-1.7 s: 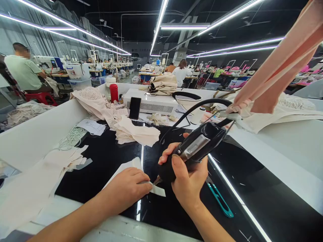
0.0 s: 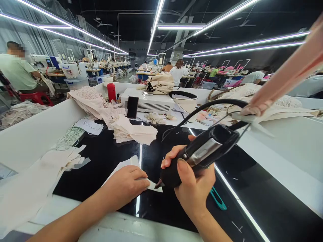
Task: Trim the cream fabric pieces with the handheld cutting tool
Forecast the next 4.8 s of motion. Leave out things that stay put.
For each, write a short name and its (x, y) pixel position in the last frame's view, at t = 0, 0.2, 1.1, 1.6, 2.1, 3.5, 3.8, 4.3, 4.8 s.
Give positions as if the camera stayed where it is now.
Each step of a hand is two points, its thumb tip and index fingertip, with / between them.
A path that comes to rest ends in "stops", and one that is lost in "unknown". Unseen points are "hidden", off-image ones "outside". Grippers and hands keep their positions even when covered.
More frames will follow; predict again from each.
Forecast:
black handheld cutting tool: (199, 155) (200, 157) (198, 144) (190, 142) (180, 139) (175, 144) (173, 148) (178, 147) (185, 145)
cream fabric piece: (126, 175) (126, 174) (126, 183) (130, 194) (127, 192) (123, 195) (122, 196) (122, 200) (124, 199)
left hand: (147, 185)/(149, 186) (146, 184)/(148, 186) (135, 174)/(140, 177) (140, 178)/(143, 179) (144, 187)/(148, 172) (141, 191)/(146, 175) (140, 192)/(147, 176) (136, 188)/(142, 176) (124, 186)/(134, 190)
right hand: (174, 154)/(186, 142) (178, 157)/(190, 141) (178, 145)/(186, 144) (171, 143)/(181, 141) (163, 140)/(171, 139) (158, 146)/(164, 144) (156, 151)/(161, 145) (159, 149)/(165, 149) (164, 148)/(173, 146)

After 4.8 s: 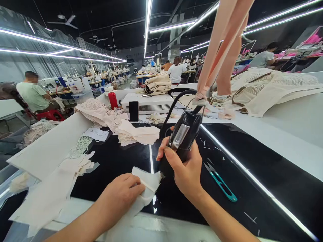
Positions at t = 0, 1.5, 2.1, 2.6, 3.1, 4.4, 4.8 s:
black handheld cutting tool: (181, 140) (204, 144) (176, 132) (180, 133) (180, 136) (175, 141) (200, 146)
cream fabric piece: (135, 200) (140, 194) (143, 195) (142, 196) (141, 196) (139, 196) (140, 192)
left hand: (134, 188)/(143, 191) (142, 177)/(147, 177) (142, 177)/(147, 179) (141, 177)/(147, 180) (141, 177)/(147, 180) (143, 184)/(147, 186) (149, 186)/(153, 187)
right hand: (162, 145)/(170, 142) (173, 146)/(179, 133) (149, 135)/(155, 130) (152, 136)/(159, 128) (152, 139)/(160, 129) (152, 144)/(159, 142) (172, 149)/(180, 134)

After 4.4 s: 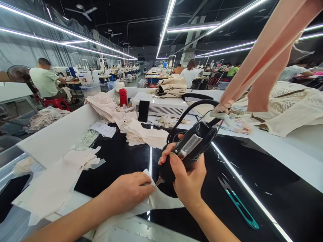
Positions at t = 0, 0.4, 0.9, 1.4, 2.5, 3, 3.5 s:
black handheld cutting tool: (188, 149) (218, 160) (223, 169) (206, 162) (193, 154) (212, 144) (212, 144)
cream fabric piece: (142, 200) (145, 197) (140, 191) (139, 192) (139, 190) (149, 193) (151, 152)
left hand: (148, 189)/(152, 192) (156, 193)/(159, 194) (158, 201)/(162, 204) (156, 204)/(162, 205) (157, 204)/(164, 202) (157, 186)/(155, 185) (148, 124)/(150, 123)
right hand: (169, 150)/(176, 150) (196, 161)/(204, 145) (199, 170)/(213, 155) (187, 163)/(196, 159) (174, 155)/(182, 154) unknown

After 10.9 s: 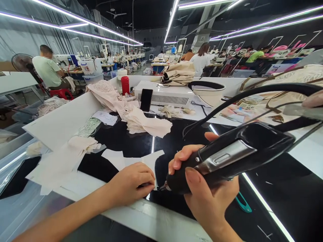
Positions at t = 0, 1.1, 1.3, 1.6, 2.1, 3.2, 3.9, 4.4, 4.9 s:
black handheld cutting tool: (227, 157) (212, 157) (212, 157) (212, 157) (211, 157) (209, 158) (205, 157) (208, 159) (230, 136)
cream fabric piece: (137, 165) (138, 164) (138, 163) (138, 163) (138, 164) (138, 165) (137, 165) (138, 165) (139, 178)
left hand: (153, 184)/(153, 190) (155, 180)/(156, 182) (154, 179)/(156, 183) (153, 184)/(154, 188) (152, 192)/(156, 187) (151, 193)/(156, 187) (151, 192)/(156, 187) (148, 194)/(153, 186) (153, 186)/(158, 185)
right hand: (187, 162)/(205, 135) (176, 162)/(199, 137) (177, 163)/(199, 138) (178, 162)/(199, 138) (179, 162)/(198, 140) (178, 160)/(196, 139) (174, 160)/(191, 141) (173, 161)/(194, 142) (193, 135)/(208, 136)

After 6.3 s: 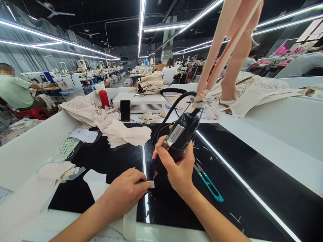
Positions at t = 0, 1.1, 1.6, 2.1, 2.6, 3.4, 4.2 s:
black handheld cutting tool: (177, 139) (182, 140) (178, 139) (181, 143) (185, 146) (185, 147) (170, 144)
left hand: (145, 185)/(154, 184) (144, 186)/(152, 185) (144, 185)/(152, 184) (145, 187)/(153, 185) (139, 191)/(145, 190) (138, 190)/(147, 191) (139, 189)/(148, 189)
right hand: (157, 145)/(166, 139) (159, 145)/(170, 142) (157, 146)/(167, 143) (159, 149)/(169, 145) (160, 152)/(173, 148) (162, 152)/(174, 147) (151, 148)/(162, 145)

